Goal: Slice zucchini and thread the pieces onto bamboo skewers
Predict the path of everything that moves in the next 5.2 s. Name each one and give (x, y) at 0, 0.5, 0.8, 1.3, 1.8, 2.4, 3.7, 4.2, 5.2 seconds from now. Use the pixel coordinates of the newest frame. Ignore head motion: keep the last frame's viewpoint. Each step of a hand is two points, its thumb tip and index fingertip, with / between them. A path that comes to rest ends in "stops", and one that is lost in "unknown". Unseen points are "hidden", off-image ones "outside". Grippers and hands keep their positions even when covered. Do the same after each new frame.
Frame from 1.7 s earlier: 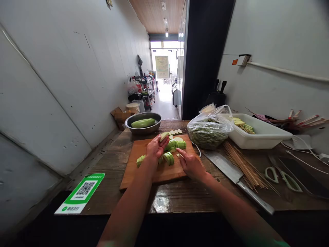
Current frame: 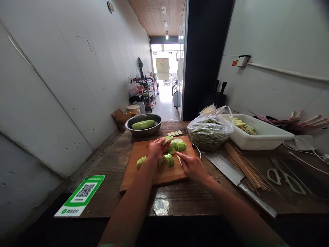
bamboo skewer: (176, 151) (176, 150) (176, 150) (179, 149) (192, 145) (189, 144) (174, 153) stops
half-moon zucchini slice: (168, 139) (170, 140) (171, 139) (177, 142) (194, 139) (190, 139) (176, 155) stops
half-moon zucchini slice: (179, 159) (179, 159) (179, 159) (179, 159) (179, 159) (173, 144) (163, 140) stops
left hand: (165, 139)/(165, 138) (167, 140)/(167, 138) (168, 140)/(168, 138) (172, 141)/(173, 140) unknown
right hand: (182, 160)/(175, 152) (180, 159)/(175, 151) (180, 159)/(174, 151) (181, 158)/(177, 150) (193, 145)/(190, 149) (191, 145)/(188, 150) (180, 161)/(177, 166) stops

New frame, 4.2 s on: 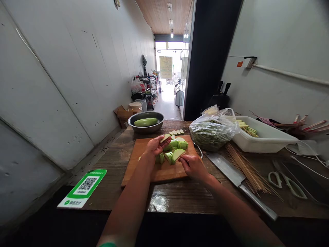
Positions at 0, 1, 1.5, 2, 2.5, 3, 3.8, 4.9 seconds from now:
bamboo skewer: (176, 151) (176, 151) (177, 151) (178, 151) (178, 150) (180, 149) (182, 147) (185, 144)
half-moon zucchini slice: (178, 154) (179, 154) (179, 155) (181, 153) (181, 153) (182, 154) (183, 147) (185, 144)
half-moon zucchini slice: (166, 138) (167, 138) (170, 139) (171, 140) (173, 138) (176, 139) (180, 139) (185, 137)
left hand: (165, 137)/(165, 135) (166, 137)/(166, 135) (168, 138)/(168, 137) (168, 137)/(171, 137) (170, 138)/(171, 136) (173, 140)/(174, 138) (172, 136)/(177, 137) (174, 135)/(176, 133)
right hand: (182, 160)/(179, 164) (182, 160)/(179, 164) (183, 160)/(180, 166) (183, 160)/(180, 164) (184, 159)/(181, 164) (185, 159)/(181, 162) (185, 154)/(183, 159) (187, 150)/(185, 154)

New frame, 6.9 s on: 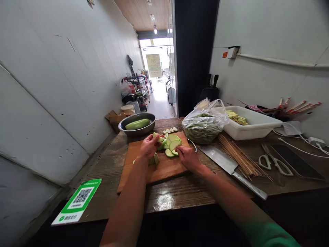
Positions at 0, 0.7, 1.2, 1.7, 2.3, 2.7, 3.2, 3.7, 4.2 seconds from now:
bamboo skewer: (174, 144) (172, 146) (171, 149) stops
half-moon zucchini slice: (175, 144) (172, 147) (171, 151) stops
half-moon zucchini slice: (172, 139) (169, 142) (168, 145) (167, 147) (168, 147) stops
half-moon zucchini slice: (157, 137) (155, 135) (157, 136) (158, 138) (162, 139) stops
right hand: (177, 150)/(176, 154) (175, 153)/(175, 156) (175, 156)/(175, 160) (175, 157)/(175, 161) (175, 157)/(175, 161) (176, 155)/(176, 161) (176, 155)/(176, 161) (177, 156)/(176, 162) (177, 156)/(178, 163)

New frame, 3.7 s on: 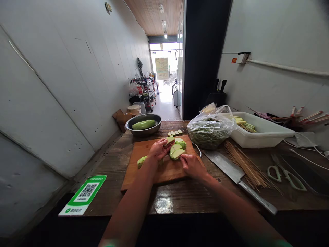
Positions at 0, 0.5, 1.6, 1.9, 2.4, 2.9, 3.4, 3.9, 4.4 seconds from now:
bamboo skewer: (177, 152) (177, 151) (180, 152) (181, 145) (188, 139) (190, 139) (192, 139) (187, 139) (180, 142)
half-moon zucchini slice: (178, 153) (179, 154) (180, 154) (182, 147) (188, 140) (190, 139) (192, 139) (187, 140) (181, 143)
half-moon zucchini slice: (176, 148) (176, 149) (177, 148) (180, 141) (187, 134) (189, 133) (190, 134) (186, 134) (176, 137)
half-moon zucchini slice: (170, 140) (170, 140) (174, 142) (177, 137) (184, 128) (187, 128) (188, 128) (183, 128) (173, 132)
left hand: (167, 141)/(168, 138) (166, 140)/(167, 137) (172, 143)/(173, 140) (169, 138)/(170, 136) (178, 159)/(182, 149) (176, 157)/(180, 149) (174, 158)/(180, 149) (175, 145)/(175, 143) (178, 141)/(179, 142)
right hand: (182, 159)/(181, 165) (182, 159)/(182, 166) (182, 158)/(182, 164) (184, 152)/(183, 157) (190, 146)/(188, 150) (191, 144)/(188, 148) (193, 143)/(188, 147) (188, 146)/(185, 149) (181, 151)/(179, 152)

